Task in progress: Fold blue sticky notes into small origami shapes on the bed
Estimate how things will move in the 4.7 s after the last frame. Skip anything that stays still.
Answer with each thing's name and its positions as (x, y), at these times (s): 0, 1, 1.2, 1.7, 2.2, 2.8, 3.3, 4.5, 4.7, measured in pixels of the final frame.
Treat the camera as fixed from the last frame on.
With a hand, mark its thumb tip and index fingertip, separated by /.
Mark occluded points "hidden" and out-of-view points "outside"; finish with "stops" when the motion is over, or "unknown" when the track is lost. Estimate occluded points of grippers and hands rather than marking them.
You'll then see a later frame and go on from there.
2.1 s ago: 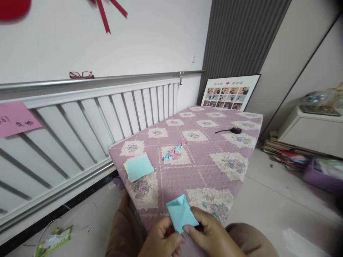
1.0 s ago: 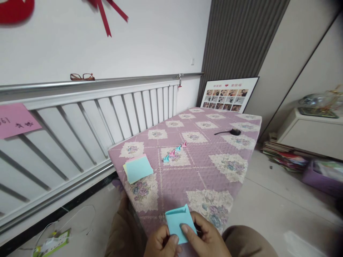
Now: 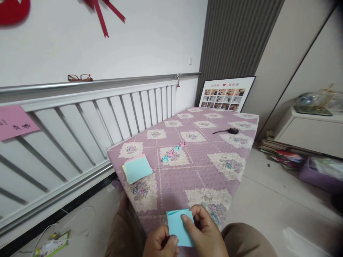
folded blue sticky note: (181, 227) (181, 236) (182, 241) (178, 234) (178, 238) (179, 239) (177, 237) (167, 224) (170, 221)
left hand: (180, 236)/(174, 243) (168, 237)/(165, 245) (168, 237)/(166, 243) (164, 224)/(163, 229) (165, 228)/(165, 232) (166, 229)/(168, 227) (162, 224)/(164, 230) (154, 211)/(156, 219) (160, 214)/(159, 221)
right hand: (184, 214)/(189, 218) (176, 227)/(172, 217) (175, 222)/(177, 227) (175, 216)/(179, 222) (175, 219)/(178, 226) (177, 219)/(179, 229) (177, 218)/(179, 228) (183, 232)/(172, 207) (168, 227)/(164, 218)

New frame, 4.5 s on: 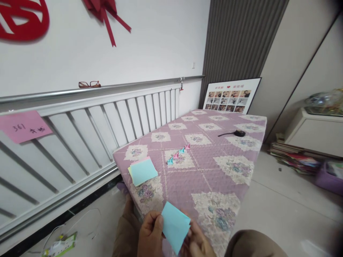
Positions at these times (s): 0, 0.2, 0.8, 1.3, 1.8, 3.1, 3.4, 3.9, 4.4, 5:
folded blue sticky note: (175, 226) (178, 223) (179, 228) (173, 218) (173, 219) (173, 219) (178, 221) (183, 210) (183, 206) (184, 206)
left hand: (161, 214)/(162, 221) (167, 216)/(165, 224) (182, 237)/(181, 236) (174, 223)/(174, 225) (174, 228)/(174, 231) (178, 226)/(176, 229) (182, 230)/(180, 229) (186, 224)/(182, 212) (175, 217)/(178, 209) (187, 229)/(188, 220)
right hand: (191, 235)/(179, 210) (176, 229)/(171, 220) (183, 221)/(184, 230) (179, 229)/(181, 239) (180, 227)/(184, 238) (183, 221)/(182, 241) (183, 220)/(185, 233) (189, 209)/(191, 215) (190, 205)/(189, 203) (195, 208)/(192, 202)

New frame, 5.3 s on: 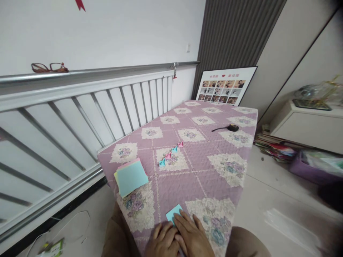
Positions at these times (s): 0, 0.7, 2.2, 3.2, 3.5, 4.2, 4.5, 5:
left hand: (181, 244)/(179, 240) (174, 255)/(179, 237) outside/(181, 235) (168, 216)/(171, 219) (169, 217)/(173, 219) (170, 221)/(171, 223) stops
right hand: (176, 235)/(170, 220) (178, 230)/(172, 215) (183, 217)/(182, 217) (185, 217)/(184, 220) (186, 218)/(187, 224) (187, 223)/(187, 229) stops

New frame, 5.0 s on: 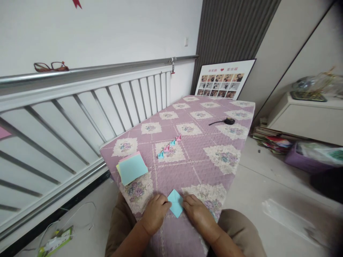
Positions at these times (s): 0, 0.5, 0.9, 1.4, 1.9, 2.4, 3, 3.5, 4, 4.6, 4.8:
left hand: (169, 205)/(170, 206) (171, 207)/(175, 204) (171, 208)/(173, 206) (161, 206)/(166, 203) (176, 214)/(180, 205) (179, 228)/(182, 208) (178, 230)/(181, 209) (181, 229)/(181, 207) (174, 206)/(176, 210) (175, 201)/(177, 203) (176, 202)/(178, 205)
right hand: (183, 206)/(183, 211) (185, 207)/(182, 209) (182, 213)/(173, 206) (191, 215)/(180, 205) (190, 214)/(181, 207) (180, 197)/(177, 192) (181, 196)/(179, 198) (182, 200)/(178, 196) (185, 202)/(182, 205) stops

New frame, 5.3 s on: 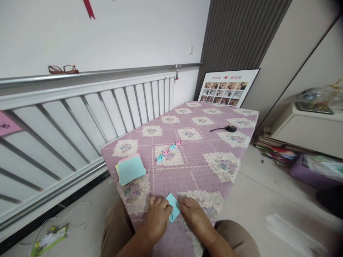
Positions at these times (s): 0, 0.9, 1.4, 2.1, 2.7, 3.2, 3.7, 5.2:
left hand: (172, 211)/(173, 212) (173, 214)/(174, 210) (172, 214)/(176, 211) (173, 215)/(176, 211) (166, 220)/(170, 217) (167, 209)/(166, 201) (166, 210)/(167, 201) (159, 205)/(163, 207)
right hand: (180, 208)/(180, 213) (178, 201)/(181, 188) (182, 203)/(185, 190) (177, 207)/(175, 210) (180, 208)/(177, 202) (180, 208)/(177, 202) (180, 207)/(177, 202) (171, 207)/(167, 208)

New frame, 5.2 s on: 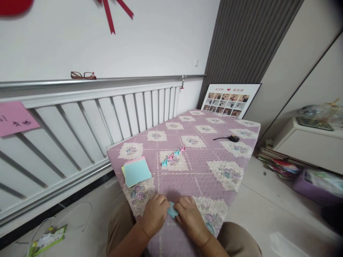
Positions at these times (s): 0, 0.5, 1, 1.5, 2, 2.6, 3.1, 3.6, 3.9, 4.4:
folded blue sticky note: (172, 210) (170, 221) (171, 218) (171, 220) (171, 220) (170, 220) (172, 220) (174, 221) (172, 216) (169, 218)
left hand: (166, 208)/(169, 210) (166, 226)/(167, 228) (163, 223)/(163, 227) (164, 219)/(162, 224) (164, 219)/(163, 222) (163, 219)/(163, 217) (171, 224)/(174, 224) (171, 223)/(174, 224) (170, 221)/(174, 224) (162, 219)/(168, 216)
right hand: (177, 211)/(173, 212) (175, 228)/(173, 229) (177, 225)/(179, 228) (179, 221)/(181, 227) (179, 219)/(181, 226) (178, 220)/(181, 225) (179, 220)/(182, 225) (184, 223)/(182, 226) (172, 228)/(166, 226) (173, 232)/(167, 226)

